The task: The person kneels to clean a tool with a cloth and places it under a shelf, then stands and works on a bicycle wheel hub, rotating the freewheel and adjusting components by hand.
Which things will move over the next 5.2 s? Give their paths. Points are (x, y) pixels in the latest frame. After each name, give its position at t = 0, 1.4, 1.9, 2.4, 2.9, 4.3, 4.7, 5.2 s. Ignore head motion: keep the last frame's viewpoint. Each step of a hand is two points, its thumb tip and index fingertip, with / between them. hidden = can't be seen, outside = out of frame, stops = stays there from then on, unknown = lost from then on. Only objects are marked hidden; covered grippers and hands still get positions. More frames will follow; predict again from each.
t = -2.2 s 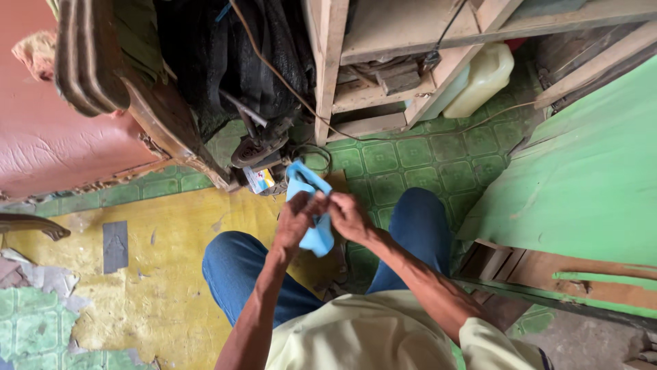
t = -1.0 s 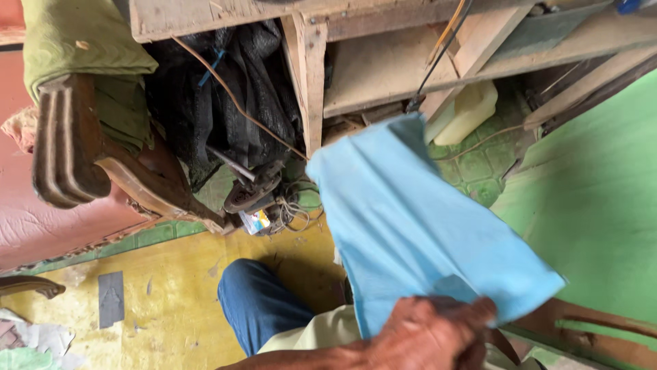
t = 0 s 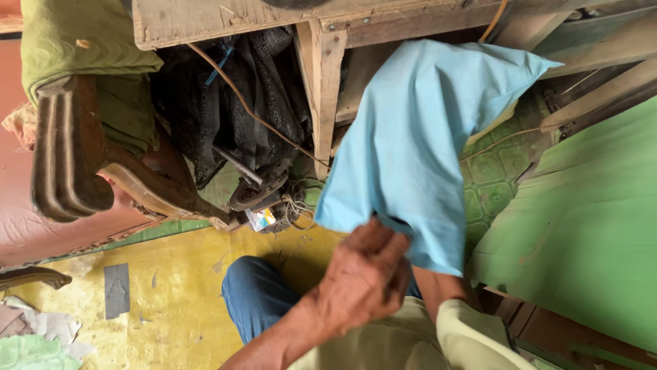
light blue cloth bag: (411, 144) (410, 59) (423, 60) (429, 56) (444, 56) (379, 79) hidden hidden
orange cord with black plug: (495, 21) (495, 21) (469, 36) (481, 26) (490, 18) hidden hidden hidden
left hand: (401, 272)/(407, 248) (372, 87)/(380, 68) (368, 105)/(380, 76) (374, 84)/(370, 85) (370, 82)/(382, 49) (120, 175)/(87, 172) (102, 177)/(69, 147) (6, 350)/outside
right hand: (410, 158)/(393, 151) (436, 32)/(424, 27) (450, 61)/(483, 49) (507, 28)/(509, 34) (457, 75)/(448, 72) (396, 111)/(414, 111) (219, 162)/(219, 145) (53, 178)/(51, 154)

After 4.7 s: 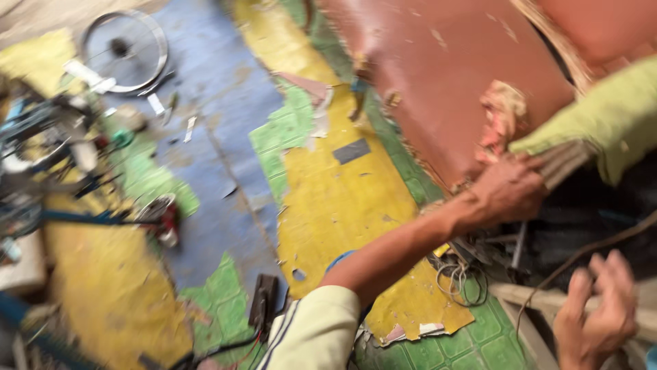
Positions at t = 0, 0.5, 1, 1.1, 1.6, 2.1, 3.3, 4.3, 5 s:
left hand: (531, 194)/(552, 175) (399, 170)/(390, 153) (252, 175)/(245, 171) (245, 159)/(239, 157) (228, 27)/(225, 37) outside outside outside outside
right hand: (580, 274)/(590, 267) (514, 161)/(520, 146) (503, 153)/(522, 136) (493, 150)/(510, 137) (322, 52)/(325, 55) outside outside outside outside

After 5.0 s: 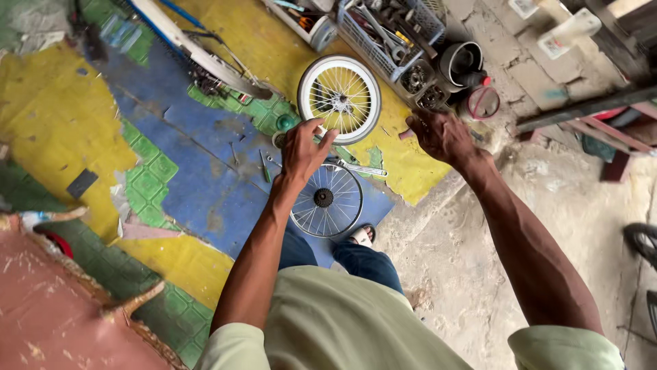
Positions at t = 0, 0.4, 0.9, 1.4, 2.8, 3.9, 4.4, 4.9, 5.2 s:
tireless metal bicycle wheel with freewheel: (323, 197) (323, 197) (323, 197) (323, 197) (323, 197) (321, 196) (314, 205) (316, 212) (312, 206)
small dark metal socket tool: hidden hidden hidden hidden hidden hidden (329, 180) (333, 194) (334, 196)
left hand: (337, 132)/(322, 120) (317, 166)/(301, 157) (345, 185)/(326, 185) (419, 252)/(411, 250) (414, 235)/(414, 239) (306, 227)/(312, 234) (306, 216)/(308, 224) (314, 215)/(314, 222) (316, 209)/(317, 216)
right hand: (410, 117)/(412, 116) (390, 128)/(394, 121) (403, 143)/(397, 130) (427, 180)/(415, 166) (456, 190)/(458, 185) (343, 160)/(342, 161) (326, 175)/(322, 174) (326, 192)/(321, 191) (326, 195)/(321, 195)

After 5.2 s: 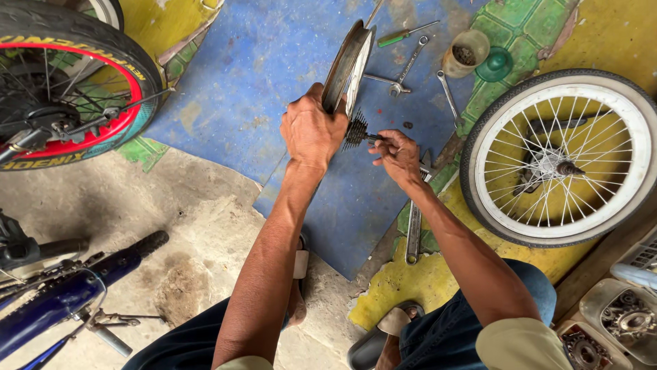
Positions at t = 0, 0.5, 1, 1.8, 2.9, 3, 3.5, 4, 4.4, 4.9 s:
tireless metal bicycle wheel with freewheel: (344, 108) (337, 110) (339, 98) (344, 98) (331, 107) (329, 106) (332, 109) (318, 112) (321, 109) (323, 109)
small dark metal socket tool: (378, 138) (384, 135) (390, 184) stops
left hand: (342, 96)/(326, 101) (326, 84)/(313, 90) (326, 71)/(314, 78) (348, 58)/(328, 84) (304, 119)/(308, 114) (305, 120)/(308, 115) (308, 122)/(310, 119) (295, 127)/(303, 121) (298, 125)/(302, 123) (304, 124)/(308, 122)
right hand: (370, 132)/(370, 124) (373, 128)/(373, 120) (358, 118)/(358, 119) (360, 114)/(359, 114) (361, 118)/(363, 105) (365, 117)/(363, 103) (366, 109)/(362, 107) (355, 121)/(353, 111) (357, 110)/(354, 110) (359, 109)/(358, 105)

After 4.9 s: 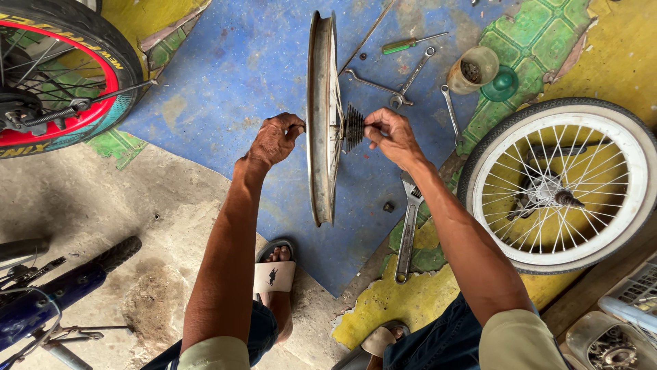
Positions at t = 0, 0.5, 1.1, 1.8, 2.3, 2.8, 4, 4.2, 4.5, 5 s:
tireless metal bicycle wheel with freewheel: (325, 123) (320, 125) (347, 127) (322, 135) (333, 136) (338, 137) (310, 137) (307, 136) (312, 139) (315, 138)
left hand: (300, 132)/(304, 129) (294, 135)/(300, 132) (312, 134)/(316, 135) (296, 137)/(298, 145) (306, 144)/(308, 150) (311, 152)/(307, 139) (295, 137)/(299, 134) (293, 136)/(297, 142) (293, 126)/(300, 125) (296, 139)/(304, 133)
right hand: (361, 123)/(360, 118) (364, 127)/(360, 125) (375, 127)/(372, 131) (363, 133)/(362, 136) (367, 129)/(368, 138) (368, 129)/(369, 137) (355, 143)/(359, 144) (356, 150)/(357, 137) (370, 154)/(364, 143) (362, 143)/(364, 147)

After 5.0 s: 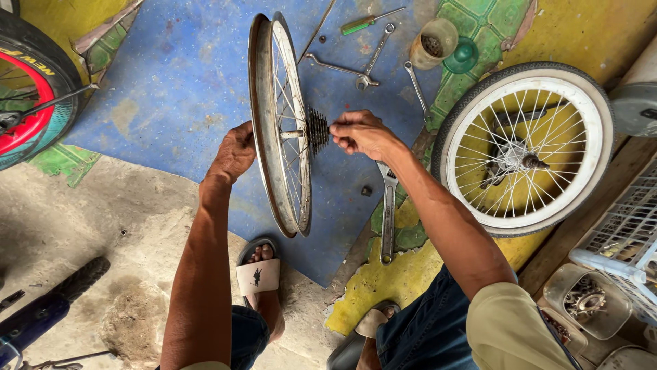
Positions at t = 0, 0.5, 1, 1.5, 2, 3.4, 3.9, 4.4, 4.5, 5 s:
tireless metal bicycle wheel with freewheel: (282, 129) (276, 130) (279, 131) (281, 131) (282, 130) (285, 130) (291, 127) (297, 127) stops
left hand: (262, 132)/(270, 125) (264, 130)/(268, 131) (262, 126)/(268, 126) (264, 137)/(271, 127) (264, 137)/(271, 129) (262, 136)/(263, 144) (267, 131)/(269, 137) stops

